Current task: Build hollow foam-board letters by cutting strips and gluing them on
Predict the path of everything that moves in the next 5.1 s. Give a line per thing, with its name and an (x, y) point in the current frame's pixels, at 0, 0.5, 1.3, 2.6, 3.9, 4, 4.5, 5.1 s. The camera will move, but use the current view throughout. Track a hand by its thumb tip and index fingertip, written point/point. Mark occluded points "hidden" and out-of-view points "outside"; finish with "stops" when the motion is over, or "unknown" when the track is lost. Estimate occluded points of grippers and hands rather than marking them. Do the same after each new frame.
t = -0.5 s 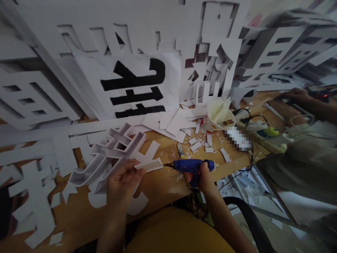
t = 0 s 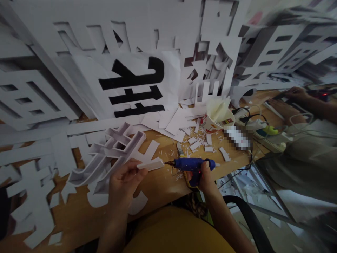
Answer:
blue hot glue gun: (192, 165) (204, 159) (222, 151) (213, 144) stops
white foam-board strip: (151, 165) (153, 163) (158, 160) (168, 153) (139, 157) (139, 158) (140, 157) (137, 158)
left hand: (146, 168)/(141, 165) (148, 165)/(144, 168) (151, 163)/(148, 165) (165, 161)/(162, 164) (153, 185)/(154, 193) (153, 186)/(154, 194) (153, 186)/(152, 195) (153, 185)/(150, 196)

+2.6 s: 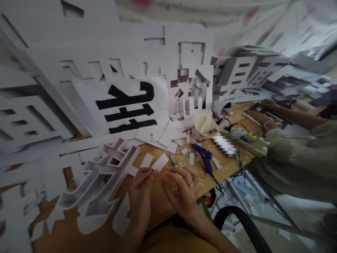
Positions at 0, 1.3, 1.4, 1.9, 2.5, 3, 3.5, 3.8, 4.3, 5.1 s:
white foam-board strip: (160, 163) (133, 171) (133, 172) (134, 171) (131, 172) (130, 173) (130, 173) (129, 172) (127, 173) (131, 173)
left hand: (157, 172)/(155, 175) (148, 200)/(149, 208) (148, 200)/(149, 209) (148, 201)/(147, 211) (147, 200)/(145, 212) (148, 199)/(146, 211) (148, 200)/(145, 212) (148, 199)/(146, 211) (148, 199)/(145, 211) (134, 191)/(126, 177)
right hand: (169, 178)/(168, 175) (137, 173)/(138, 172) (137, 173)/(138, 173) (136, 174)/(139, 172) (134, 175)/(136, 174) (132, 175)/(135, 175) (132, 175)/(135, 174) (132, 175)/(134, 174) (134, 174)/(135, 174) (136, 178)/(133, 175)

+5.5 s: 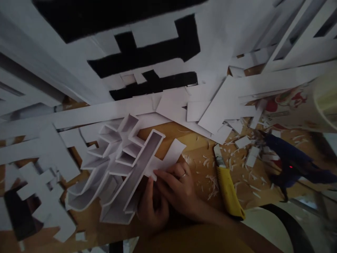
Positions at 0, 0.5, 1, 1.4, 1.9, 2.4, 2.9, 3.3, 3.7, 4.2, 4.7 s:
left hand: (160, 193)/(146, 177) (160, 192)/(149, 178) (162, 198)/(158, 187) (184, 231)/(193, 227) (192, 227)/(192, 227) (192, 228)/(192, 229) (193, 228)/(192, 228) (193, 228)/(193, 227) (193, 228)/(192, 230) (191, 228)/(191, 225) (189, 223)/(188, 221)
right hand: (160, 177)/(156, 173) (159, 175)/(155, 172) (159, 175)/(153, 172) (155, 174)/(156, 173) (155, 174)/(161, 180) (155, 176)/(161, 178) (154, 176)/(159, 176) (156, 179)/(153, 170) (155, 178)/(150, 171) (154, 180)/(150, 171) (179, 216)/(175, 216)

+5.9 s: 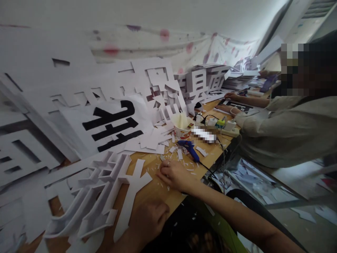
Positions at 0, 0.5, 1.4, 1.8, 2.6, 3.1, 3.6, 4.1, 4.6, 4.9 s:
short white foam-board strip: (180, 154) (180, 154) (180, 154) (176, 158) (174, 163) (183, 164) (178, 171) (177, 175) (186, 164) (191, 165)
left hand: (162, 211)/(168, 214) (161, 210)/(168, 213) (161, 210)/(167, 213) (161, 210)/(167, 213) (176, 160)/(174, 170) (183, 160)/(179, 175) (176, 167)/(172, 184) (173, 172)/(170, 195) (177, 188)/(160, 213) (169, 158)/(174, 154)
right hand: (157, 174)/(163, 179) (159, 179)/(141, 170) (179, 159)/(183, 158) (180, 161)/(181, 161) (181, 164)/(182, 170) (186, 167)/(189, 179) (180, 172)/(185, 183) (180, 173)/(185, 185) (189, 163)/(194, 174) (193, 166)/(194, 178)

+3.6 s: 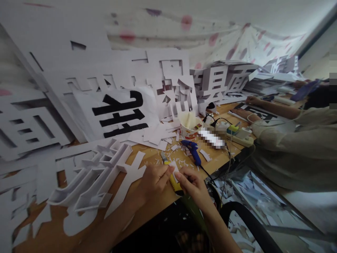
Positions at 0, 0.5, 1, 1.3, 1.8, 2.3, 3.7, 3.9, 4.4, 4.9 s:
short white foam-board strip: (174, 171) (172, 174) (184, 165) (189, 167) (183, 171) (185, 175) (121, 175) (119, 176) (122, 175) (124, 172)
left hand: (172, 167)/(165, 183) (169, 171)/(161, 193) (168, 188)/(146, 209) (167, 156)/(173, 153) (185, 166)/(186, 165) (175, 158)/(169, 167) (122, 159)/(123, 160) (119, 162)/(120, 162) stops
right hand: (175, 172)/(180, 184) (175, 173)/(179, 187) (187, 165)/(191, 177) (191, 169)/(190, 182) (182, 176)/(183, 181) (187, 175)/(189, 186) (120, 176)/(128, 177) (117, 177)/(126, 178) (117, 175)/(123, 178) (119, 172)/(125, 175)

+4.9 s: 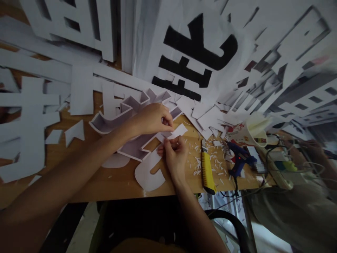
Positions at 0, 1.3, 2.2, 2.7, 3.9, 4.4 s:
short white foam-board strip: (167, 140) (166, 144) (167, 143) (171, 145) (219, 156) hidden
yellow utility knife: (207, 170) (207, 170) (207, 170) (207, 170) (204, 162) (198, 162)
right hand: (165, 137)/(169, 144) (169, 143)/(173, 151) (170, 142)/(173, 149) (175, 144)/(178, 150) (222, 167)/(220, 165) (221, 171)/(222, 164)

